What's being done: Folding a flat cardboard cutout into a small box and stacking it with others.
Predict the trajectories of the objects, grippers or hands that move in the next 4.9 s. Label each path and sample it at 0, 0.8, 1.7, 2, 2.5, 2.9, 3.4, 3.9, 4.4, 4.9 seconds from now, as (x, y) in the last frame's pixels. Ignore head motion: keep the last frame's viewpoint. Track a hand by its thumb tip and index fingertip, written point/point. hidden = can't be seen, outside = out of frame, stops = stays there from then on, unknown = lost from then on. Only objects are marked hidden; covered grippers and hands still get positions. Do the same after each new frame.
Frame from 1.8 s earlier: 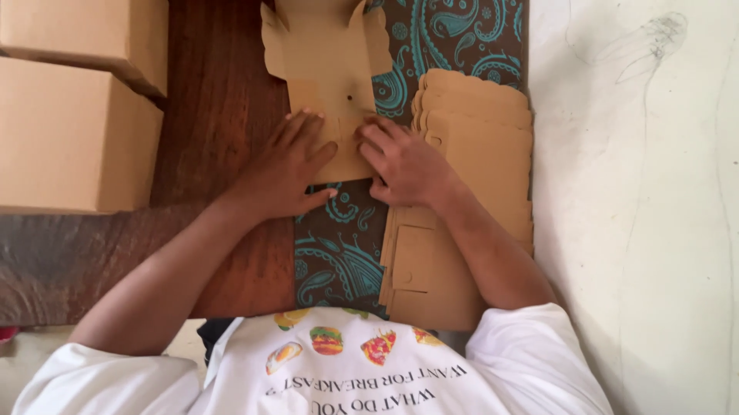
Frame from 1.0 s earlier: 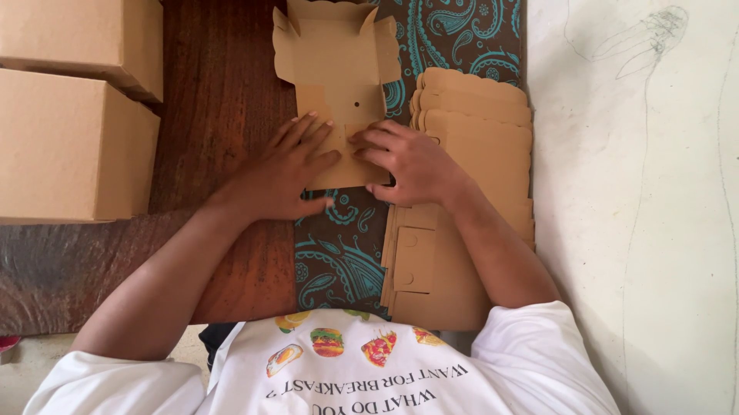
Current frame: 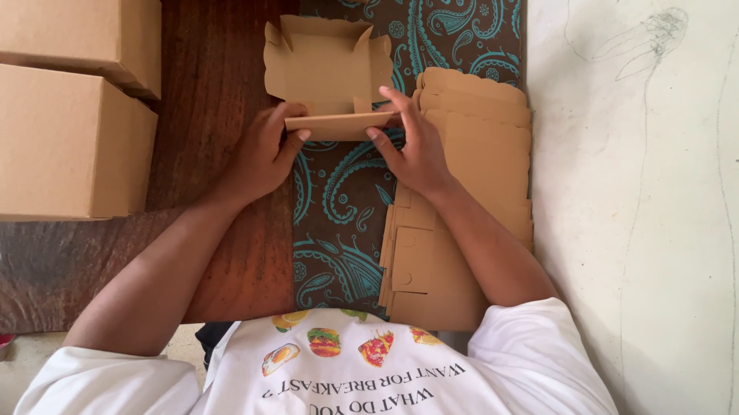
brown cardboard box cutout: (331, 101) (333, 109) (339, 119) (338, 119) (331, 117) (329, 116) (336, 117) (325, 154) (316, 161) (332, 148)
left hand: (304, 130)/(312, 113) (297, 116)/(290, 121) (303, 126)/(289, 115) (304, 128)/(312, 103) (312, 146)/(311, 104) (311, 147)/(313, 104) (305, 133)/(294, 81) (290, 117)/(308, 117) (299, 147)/(304, 135) (289, 127)/(282, 137)
right hand: (373, 128)/(387, 86) (366, 120)/(379, 115) (375, 128)/(394, 150) (356, 139)/(358, 126) (335, 176)/(332, 121) (334, 176)/(332, 122) (362, 128)/(370, 85) (417, 108)/(376, 107) (349, 193)/(354, 176) (395, 140)/(389, 151)

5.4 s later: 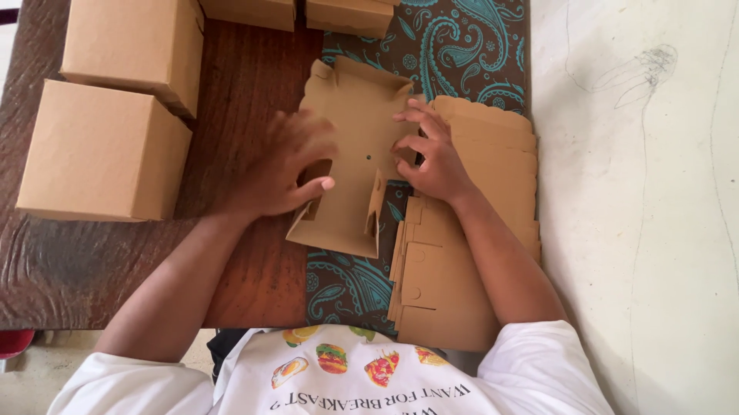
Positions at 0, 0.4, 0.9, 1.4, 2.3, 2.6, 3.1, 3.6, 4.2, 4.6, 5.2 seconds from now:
brown cardboard box cutout: (349, 159) (338, 163) (338, 161) (341, 172) (346, 175) stops
left hand: (335, 179)/(330, 155) (297, 194)/(283, 190) (347, 245)/(372, 201) (359, 180)/(352, 177) (383, 118)/(388, 96) (384, 123)/(390, 99) (386, 127)/(393, 102) (391, 137)/(400, 102) (390, 137)/(401, 109) (390, 126)/(396, 104) (387, 131)/(397, 107)
right hand: (398, 157)/(398, 154) (406, 141)/(409, 138) (407, 140)/(410, 136) (408, 138)/(409, 137) (405, 102)/(400, 87) (403, 106)/(395, 92) (402, 104)/(398, 92) (404, 103)/(397, 92) (404, 105)/(396, 93) (405, 100)/(405, 87) (407, 98)/(403, 93)

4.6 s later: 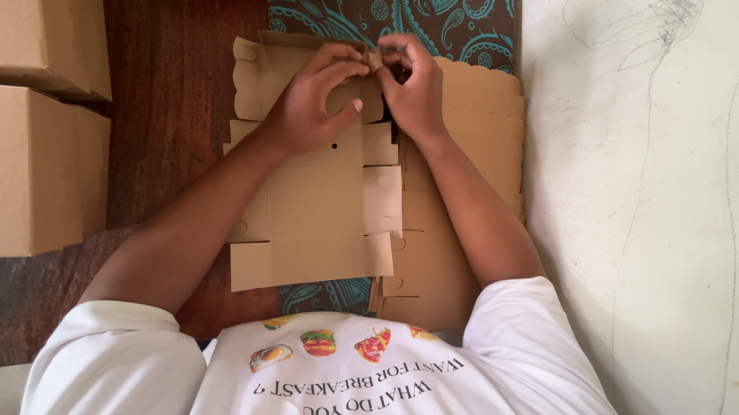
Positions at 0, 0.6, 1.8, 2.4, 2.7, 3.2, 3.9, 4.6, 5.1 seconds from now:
brown cardboard box cutout: (315, 165) (314, 165) (308, 165) (300, 167) stops
left hand: (359, 102)/(366, 73) (357, 105)/(367, 74) (245, 54)/(257, 46) (251, 50)/(248, 42) (254, 52)/(250, 42) (246, 47)/(251, 36) (260, 54)/(265, 35) (257, 53)/(263, 48) (254, 47)/(256, 47)
right hand: (376, 65)/(375, 47) (379, 62)/(373, 55) (295, 113)/(274, 57) (291, 117)/(268, 63) (292, 123)/(267, 65) (290, 126)/(276, 63) (287, 124)/(269, 66) (291, 132)/(270, 61) (293, 133)/(266, 96)

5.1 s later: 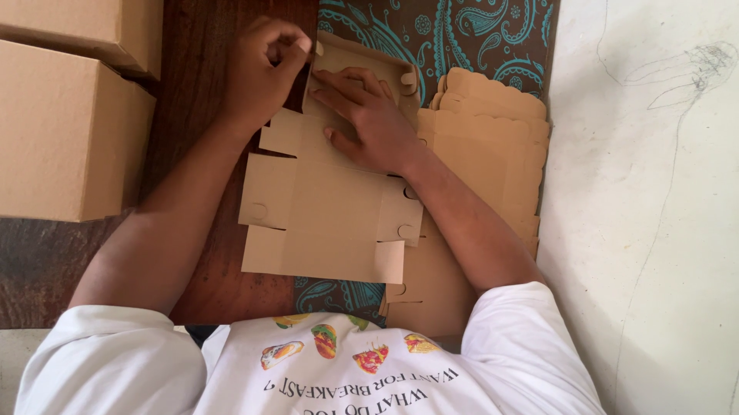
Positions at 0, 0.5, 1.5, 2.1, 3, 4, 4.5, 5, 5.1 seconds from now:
brown cardboard box cutout: (335, 165) (349, 124) (349, 118) (350, 118) (354, 118) stops
right hand: (331, 132)/(311, 94) (421, 61)/(414, 41) (414, 151)/(405, 155) (438, 125)/(429, 112) (424, 125)/(427, 111) (424, 131)/(420, 116) (419, 130)/(420, 113) stops

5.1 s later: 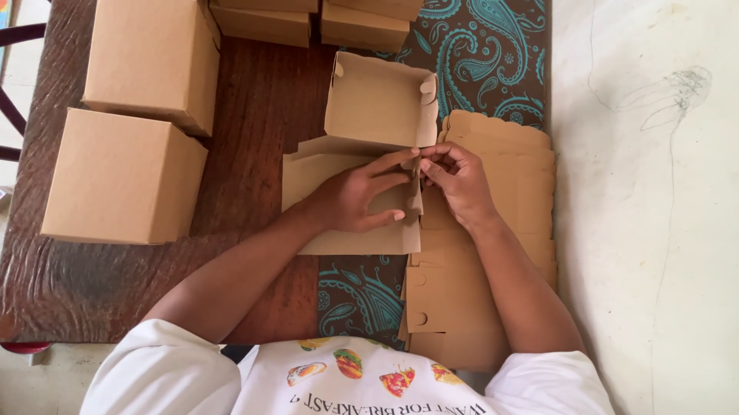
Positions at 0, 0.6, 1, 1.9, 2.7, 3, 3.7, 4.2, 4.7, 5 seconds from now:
left hand: (404, 214)/(408, 182) (404, 215)/(415, 176) (404, 217)/(420, 165) (402, 216)/(422, 166) (397, 213)/(394, 198) (347, 197)/(342, 180) (322, 182)/(322, 173) (287, 164)/(283, 140) (301, 163)/(299, 144) (306, 164)/(307, 149)
right hand: (422, 162)/(425, 151) (417, 163)/(417, 154) (479, 257)/(447, 205) (330, 358)/(274, 354) (355, 177)/(348, 170) (362, 202)/(351, 181) (348, 216)/(326, 166) (346, 214)/(336, 169) (334, 224)/(330, 187) (335, 209)/(324, 177)

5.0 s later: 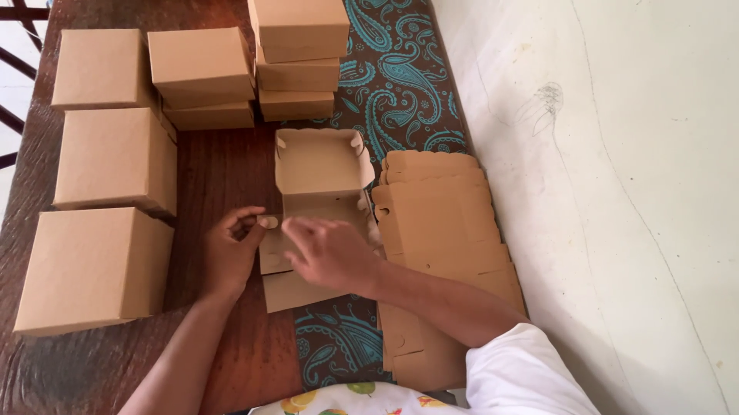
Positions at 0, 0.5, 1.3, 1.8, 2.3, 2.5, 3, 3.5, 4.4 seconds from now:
right hand: (297, 254)/(280, 227) (296, 253)/(284, 220) (281, 265)/(278, 218) stops

